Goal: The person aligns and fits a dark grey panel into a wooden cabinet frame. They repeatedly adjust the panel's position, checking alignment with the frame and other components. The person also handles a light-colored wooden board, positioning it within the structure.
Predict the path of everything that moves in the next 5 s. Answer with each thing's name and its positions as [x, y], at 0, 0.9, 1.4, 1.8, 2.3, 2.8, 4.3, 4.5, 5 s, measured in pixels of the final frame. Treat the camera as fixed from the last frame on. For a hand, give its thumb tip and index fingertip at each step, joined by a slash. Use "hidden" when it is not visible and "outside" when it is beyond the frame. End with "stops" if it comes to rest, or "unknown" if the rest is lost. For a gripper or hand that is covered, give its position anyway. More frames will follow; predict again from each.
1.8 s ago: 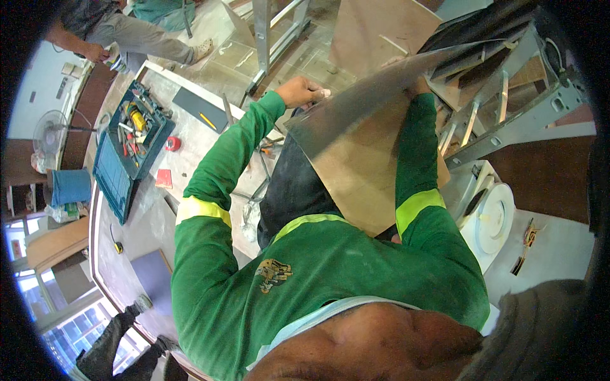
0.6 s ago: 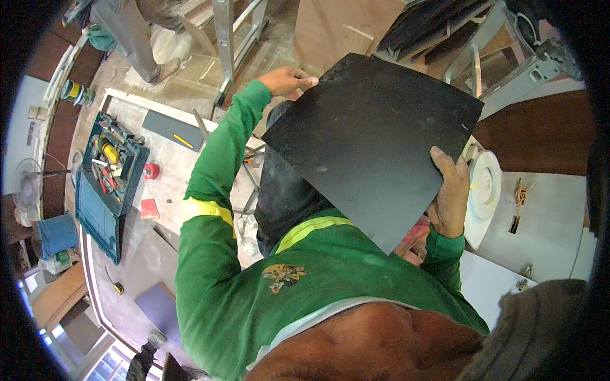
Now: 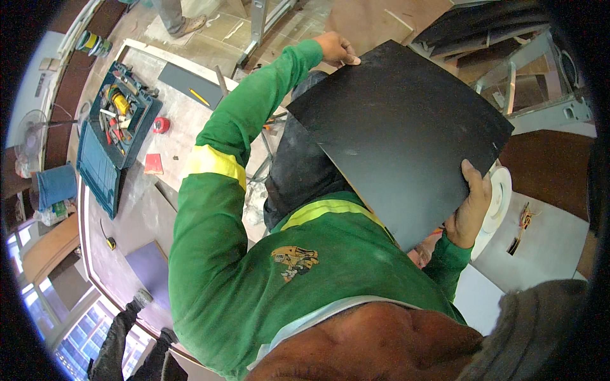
dark grey laminate panel: [400, 133] [382, 131] [376, 127] [364, 121] [384, 132] [378, 146] [355, 137] [357, 135] [357, 131]
left hand: [361, 62]/[350, 61] [300, 79]/[308, 79] [321, 41]/[319, 39] [313, 39]/[312, 40] [414, 60]/[414, 54] [425, 77]/[418, 67] [414, 90]/[409, 80] [414, 91]/[408, 79] [412, 93]/[406, 85]
right hand: [467, 163]/[468, 155] [467, 148]/[462, 132] [463, 150]/[460, 134] [441, 162]/[434, 146] [441, 172]/[431, 150] [413, 195]/[410, 184] [398, 193]/[400, 192] stops

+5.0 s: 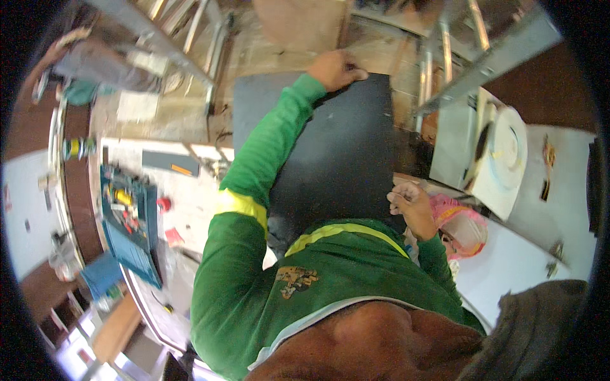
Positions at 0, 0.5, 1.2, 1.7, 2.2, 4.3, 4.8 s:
dark grey laminate panel: [324, 148] [304, 140] [313, 142] [314, 129] [299, 133] [300, 140] [301, 149]
left hand: [365, 78]/[356, 71] [378, 113]/[356, 83] [285, 166]/[269, 146] [253, 146]/[232, 148] [223, 156]/[223, 155] [250, 184]/[251, 181] [261, 142]/[240, 127]
right hand: [391, 195]/[393, 194] [399, 189]/[402, 187] [332, 132]/[351, 96] [400, 45]/[413, 40] [356, 116]/[366, 115] [366, 63]/[374, 56] [280, 126]/[290, 90]

